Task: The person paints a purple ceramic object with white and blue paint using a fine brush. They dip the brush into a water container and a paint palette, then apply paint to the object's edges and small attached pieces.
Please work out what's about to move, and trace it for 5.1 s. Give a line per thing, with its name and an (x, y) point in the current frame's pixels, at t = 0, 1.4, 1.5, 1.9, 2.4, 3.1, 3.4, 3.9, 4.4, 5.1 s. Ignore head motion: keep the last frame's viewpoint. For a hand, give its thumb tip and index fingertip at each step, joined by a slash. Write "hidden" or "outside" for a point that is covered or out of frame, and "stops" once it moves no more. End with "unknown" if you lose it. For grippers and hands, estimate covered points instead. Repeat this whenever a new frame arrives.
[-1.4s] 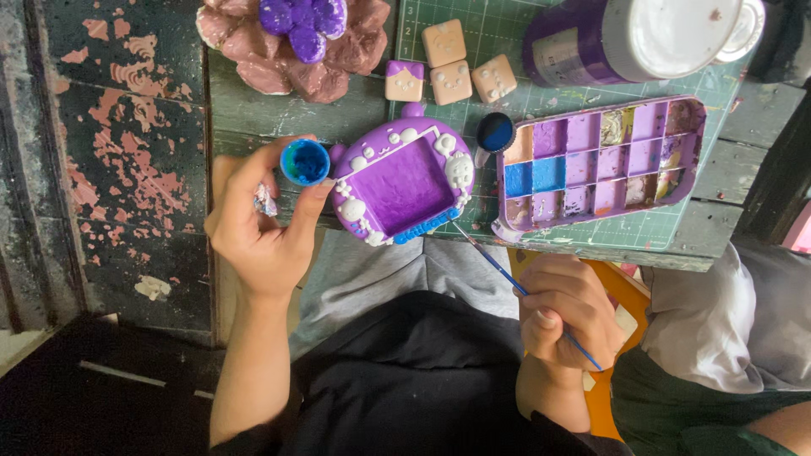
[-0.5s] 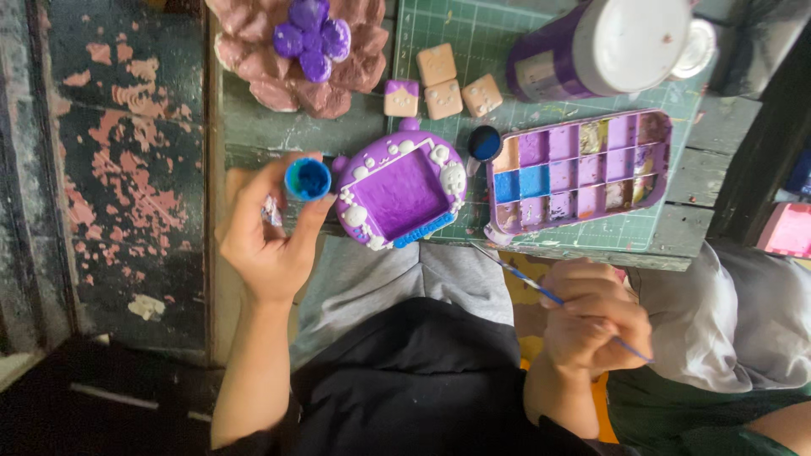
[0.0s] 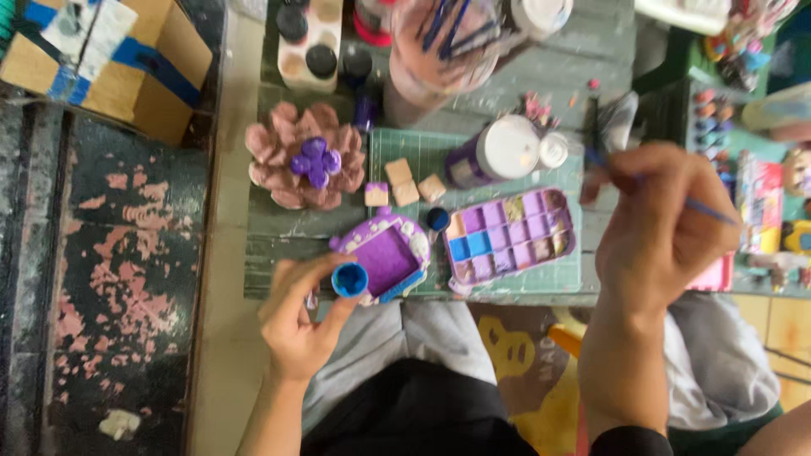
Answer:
fine blue-handled paintbrush: (646, 187) (456, 33) hidden hidden hidden hidden hidden hidden hidden hidden
small blue paint jar: (350, 280) (371, 267) (376, 270) (374, 276) (388, 275) (425, 287) (435, 318) (439, 322) (448, 311) (452, 312)
black paint jar lid: (437, 219) (437, 219) (437, 219) (437, 219) (428, 210) (459, 288) (457, 318) (459, 320) (466, 308) (478, 310)
crumpled paint-stained tissue: (312, 300) (342, 283) (346, 285) (344, 288) (360, 287) hidden hidden hidden hidden hidden
left hand: (358, 285)/(338, 258) (377, 281)/(356, 253) (382, 283)/(362, 255) (378, 292)/(359, 265) (389, 290)/(372, 259) (420, 305)/(415, 273) (432, 335)/(431, 301) (435, 342)/(434, 304) (444, 337)/(446, 297) (453, 318)/(456, 295)
right hand: (678, 164)/(622, 178) (421, 99)/(409, 76) (403, 94)/(392, 70) (423, 96)/(421, 52) (434, 230)/(429, 194) (464, 311)/(460, 264) (468, 339)/(458, 307) (470, 340)/(459, 314) (476, 328)/(470, 301) (489, 330)/(485, 306)

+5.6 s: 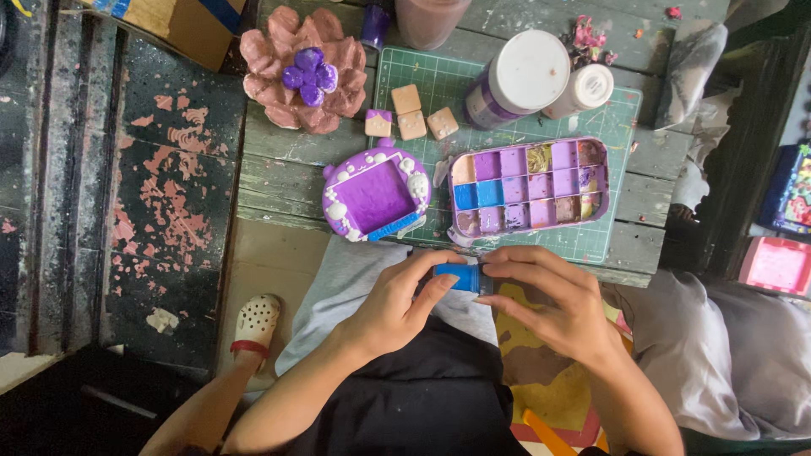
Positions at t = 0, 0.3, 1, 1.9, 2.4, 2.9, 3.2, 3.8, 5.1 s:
small blue paint jar: (456, 277) (450, 278) (447, 276) (427, 283) (419, 280) (420, 270) (546, 141) (536, 120) (536, 120)
black paint jar lid: (485, 279) (478, 280) (472, 280) (452, 288) (446, 284) (449, 275) (569, 152) (538, 117) (538, 117)
crumpled paint-stained tissue: hidden hidden hidden hidden hidden hidden (350, 263) (317, 233) (318, 213)
left hand: (452, 279)/(458, 260) (450, 286)/(452, 263) (446, 288)/(453, 262) (435, 287)/(437, 267) (430, 289)/(434, 269) (433, 287)/(439, 251) (382, 271)/(378, 221) (334, 241)/(320, 222) (325, 221)/(324, 199)
right hand: (489, 303)/(492, 268) (481, 303)/(487, 267) (470, 303)/(482, 260) (445, 309)/(464, 269) (445, 308)/(459, 274) (454, 301)/(467, 258) (548, 177)/(584, 164) (553, 165)/(594, 136) outside

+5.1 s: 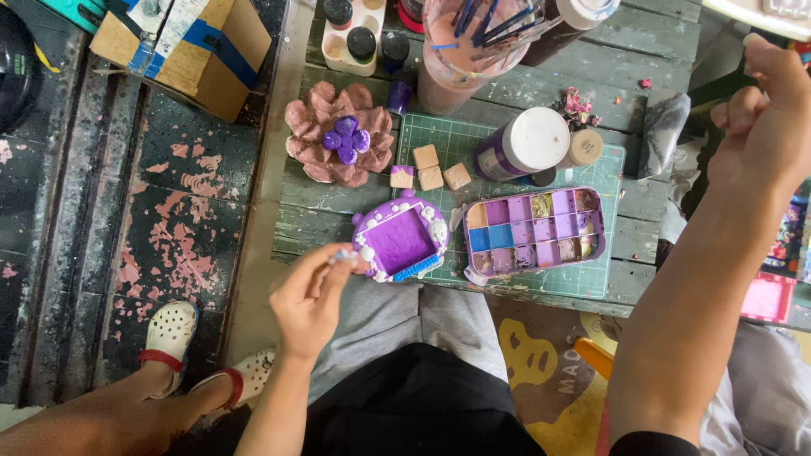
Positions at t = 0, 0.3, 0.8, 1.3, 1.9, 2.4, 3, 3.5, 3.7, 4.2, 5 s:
fine blue-handled paintbrush: hidden hidden hidden (503, 29) (493, 54) (506, 40) (518, 33) (515, 35) (513, 36) (510, 53) (518, 34)
crumpled paint-stained tissue: (342, 257) (318, 245) (325, 238) (330, 224) (343, 224) (343, 226) (343, 225) (338, 223) (337, 224) stops
left hand: (348, 264)/(347, 244) (321, 248)/(328, 234) (317, 232)/(331, 234) (323, 226)/(336, 208) (350, 232)/(338, 213) (348, 234)/(333, 222) (351, 235)/(336, 220) (344, 229)/(332, 215) stops
right hand: (766, 60)/(754, 56) (739, 58)/(791, 23) (443, 82)/(450, 27) (534, 6)/(528, 11) (545, 39)/(536, 46) (553, 40)/(538, 51) (559, 29)/(545, 43) (565, 32)/(545, 39) (571, 27)/(550, 33) (571, 30)/(547, 37) (554, 40)/(540, 45)

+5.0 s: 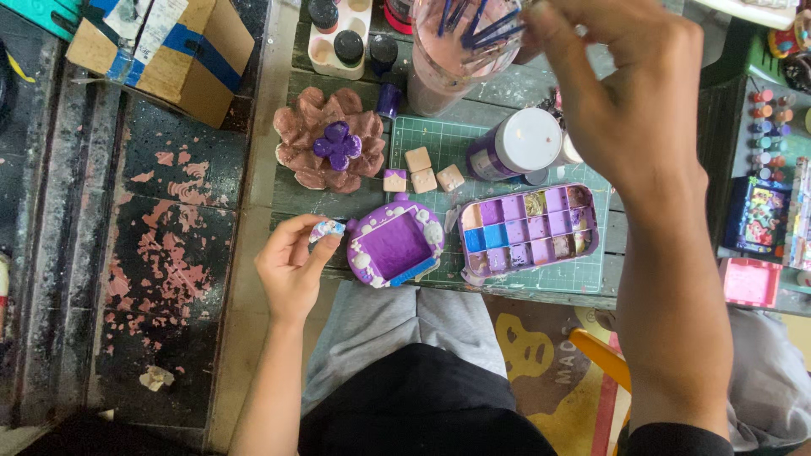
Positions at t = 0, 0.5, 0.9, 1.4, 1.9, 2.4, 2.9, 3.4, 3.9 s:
fine blue-handled paintbrush: (504, 34) (502, 68) (531, 45) (516, 45) (526, 41) (553, 36) (497, 62) (516, 64) (527, 76)
crumpled paint-stained tissue: (326, 231) (323, 224) (325, 219) (330, 216) (334, 215) (334, 216) (333, 214) (330, 209) (374, 194)
left hand: (333, 237)/(321, 218) (330, 233)/(321, 211) (328, 228)/(308, 213) (331, 228)/(317, 223) (335, 226)/(324, 218) (335, 229)/(323, 221) (335, 231)/(324, 218) (328, 228)/(308, 201) (373, 213)/(364, 189)
right hand: (540, 40)/(527, 45) (552, 54)/(543, 51) (581, 39)/(566, 26) (541, 54)/(541, 42) (596, 13)/(602, 12) outside/(623, 38) (532, 47)/(523, 60) (581, 75)/(577, 79) (606, 105)/(606, 107)

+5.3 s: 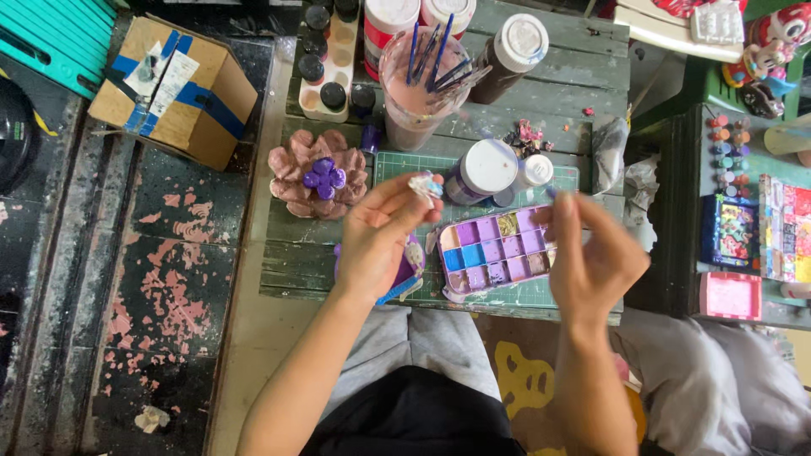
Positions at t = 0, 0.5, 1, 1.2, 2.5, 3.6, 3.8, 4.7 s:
fine blue-handled paintbrush: (539, 184) (453, 244) (456, 263) (451, 260) (446, 273) (450, 304) (450, 308) (509, 335)
crumpled paint-stained tissue: (426, 186) (437, 228) (446, 251) (443, 252) (442, 266) (432, 258) (426, 258) (419, 267)
left hand: (419, 204)/(423, 177) (435, 246)/(441, 216) (447, 268)/(449, 233) (445, 270)/(448, 239) (445, 280)/(450, 256) (437, 271)/(440, 250) (431, 271)/(435, 253) (420, 279)/(426, 260)
right hand: (564, 200)/(556, 197) (507, 291)/(500, 280) (476, 303)/(479, 291) (468, 299)/(475, 289) (454, 316)/(455, 305) (466, 336)/(458, 333) (466, 338)/(461, 335) (525, 353)/(526, 348)

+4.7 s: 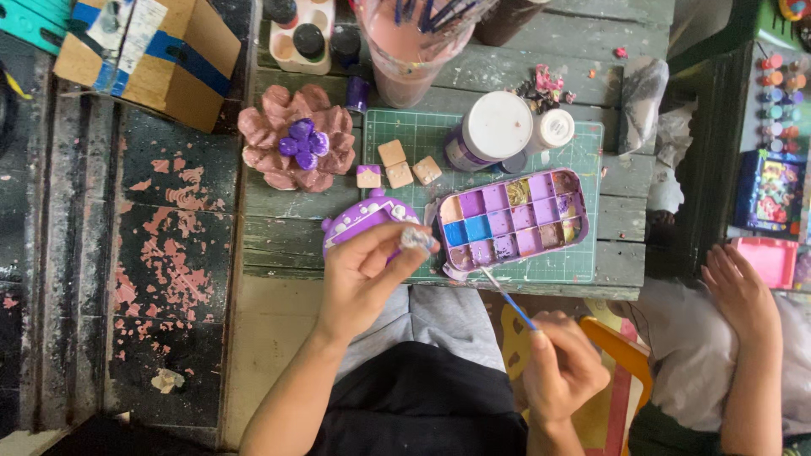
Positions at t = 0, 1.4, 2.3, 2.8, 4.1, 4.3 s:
fine blue-handled paintbrush: (517, 309) (508, 317) (479, 319) (521, 309) (544, 276) (543, 276)
crumpled paint-stained tissue: (417, 239) (392, 264) (414, 287) (296, 254) (319, 277) (319, 279)
left hand: (418, 253)/(425, 231) (403, 275)/(402, 258) (428, 297)/(426, 287) (300, 257)/(307, 241) (382, 288)/(323, 258) (382, 291)/(323, 261)
right hand: (534, 329)/(535, 323) (525, 332)/(537, 321) (504, 336)/(514, 324) (533, 322)/(544, 313) (591, 279)/(575, 275) (588, 281)/(570, 278)

